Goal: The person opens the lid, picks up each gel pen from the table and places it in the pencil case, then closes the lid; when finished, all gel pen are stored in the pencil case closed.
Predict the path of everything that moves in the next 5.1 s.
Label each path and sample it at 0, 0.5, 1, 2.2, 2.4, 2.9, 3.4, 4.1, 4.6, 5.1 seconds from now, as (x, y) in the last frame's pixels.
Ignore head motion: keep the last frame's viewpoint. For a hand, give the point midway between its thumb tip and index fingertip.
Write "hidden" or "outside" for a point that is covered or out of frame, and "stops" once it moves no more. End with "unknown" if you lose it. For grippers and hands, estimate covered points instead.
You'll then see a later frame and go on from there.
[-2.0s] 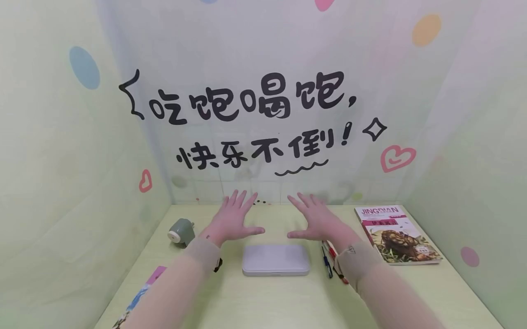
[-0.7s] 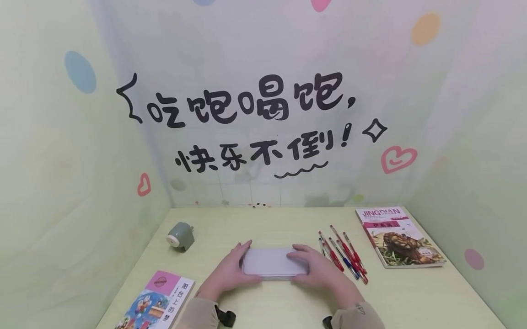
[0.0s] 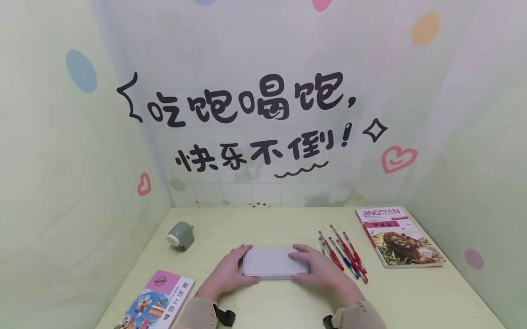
red gel pen: (354, 250) (354, 250) (354, 250) (354, 250) (354, 250) (354, 250) (354, 250) (355, 253) (349, 246) (313, 243)
right hand: (291, 268) (292, 265) (301, 249) (297, 226) (298, 226) (333, 235) (363, 256) (364, 265) (359, 254) (325, 251)

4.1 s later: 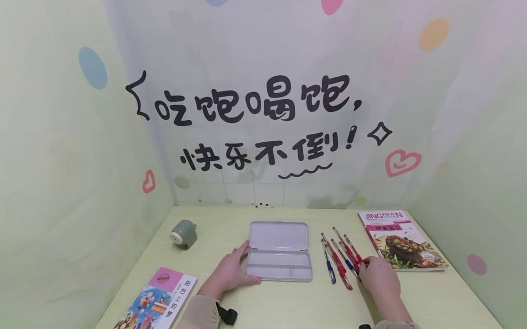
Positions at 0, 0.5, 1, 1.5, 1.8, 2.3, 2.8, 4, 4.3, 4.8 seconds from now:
red gel pen: (357, 255) (352, 248) (316, 244) (280, 255) (276, 261) stops
right hand: (367, 267) (361, 257) (328, 252) (295, 261) (290, 264) (289, 267) (290, 264) (356, 257) stops

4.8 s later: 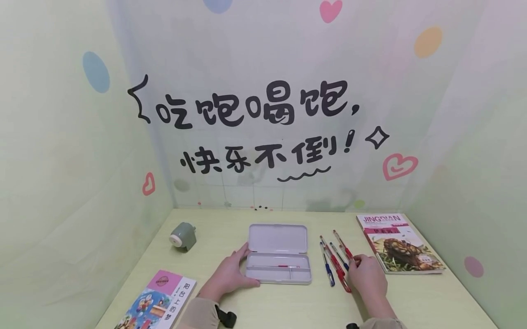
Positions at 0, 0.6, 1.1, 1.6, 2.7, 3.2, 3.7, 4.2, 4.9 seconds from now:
red gel pen: (346, 249) (324, 236) (287, 248) (275, 262) stops
right hand: (356, 263) (338, 248) (303, 254) (290, 263) (302, 256) (345, 255) (359, 265) (360, 272) (357, 266)

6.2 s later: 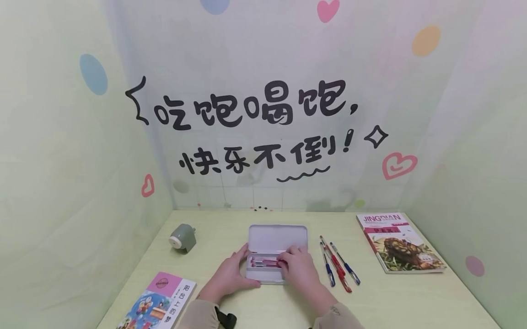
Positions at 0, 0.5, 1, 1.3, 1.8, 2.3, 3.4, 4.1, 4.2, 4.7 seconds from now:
blue gel pen: (345, 263) (345, 263) (345, 263) (345, 263) (345, 264) (345, 264) (345, 258) (290, 250) (284, 251) (274, 257)
right hand: (280, 265) (276, 267) (282, 262) (307, 253) (344, 257) (351, 264) (349, 261) (297, 255) (291, 256) (278, 261)

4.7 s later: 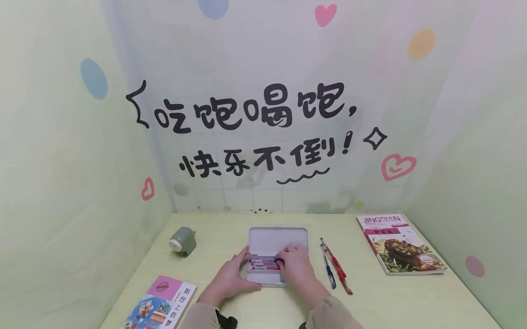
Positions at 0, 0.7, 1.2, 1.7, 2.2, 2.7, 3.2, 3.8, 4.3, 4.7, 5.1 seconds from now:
red gel pen: (333, 258) (333, 258) (333, 258) (333, 258) (335, 257) (336, 257) (337, 253) (294, 250) (276, 262) stops
right hand: (278, 263) (284, 259) (322, 252) (339, 259) (343, 265) (344, 266) (344, 261) (303, 255) (286, 264) stops

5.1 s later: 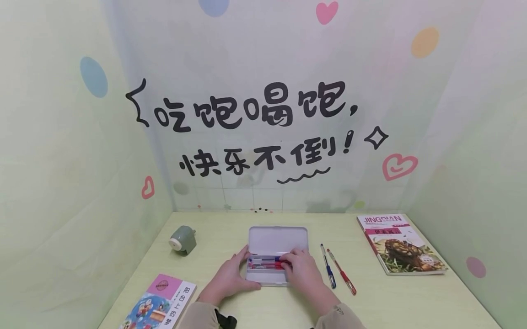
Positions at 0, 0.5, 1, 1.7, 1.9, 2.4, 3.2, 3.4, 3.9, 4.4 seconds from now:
red gel pen: (342, 271) (342, 271) (342, 271) (342, 269) (342, 270) (342, 269) (290, 254) (279, 256) (274, 262) (274, 262)
right hand: (282, 265) (309, 256) (338, 263) (342, 273) (342, 274) (343, 272) (293, 259) (283, 260) (275, 262) (277, 260)

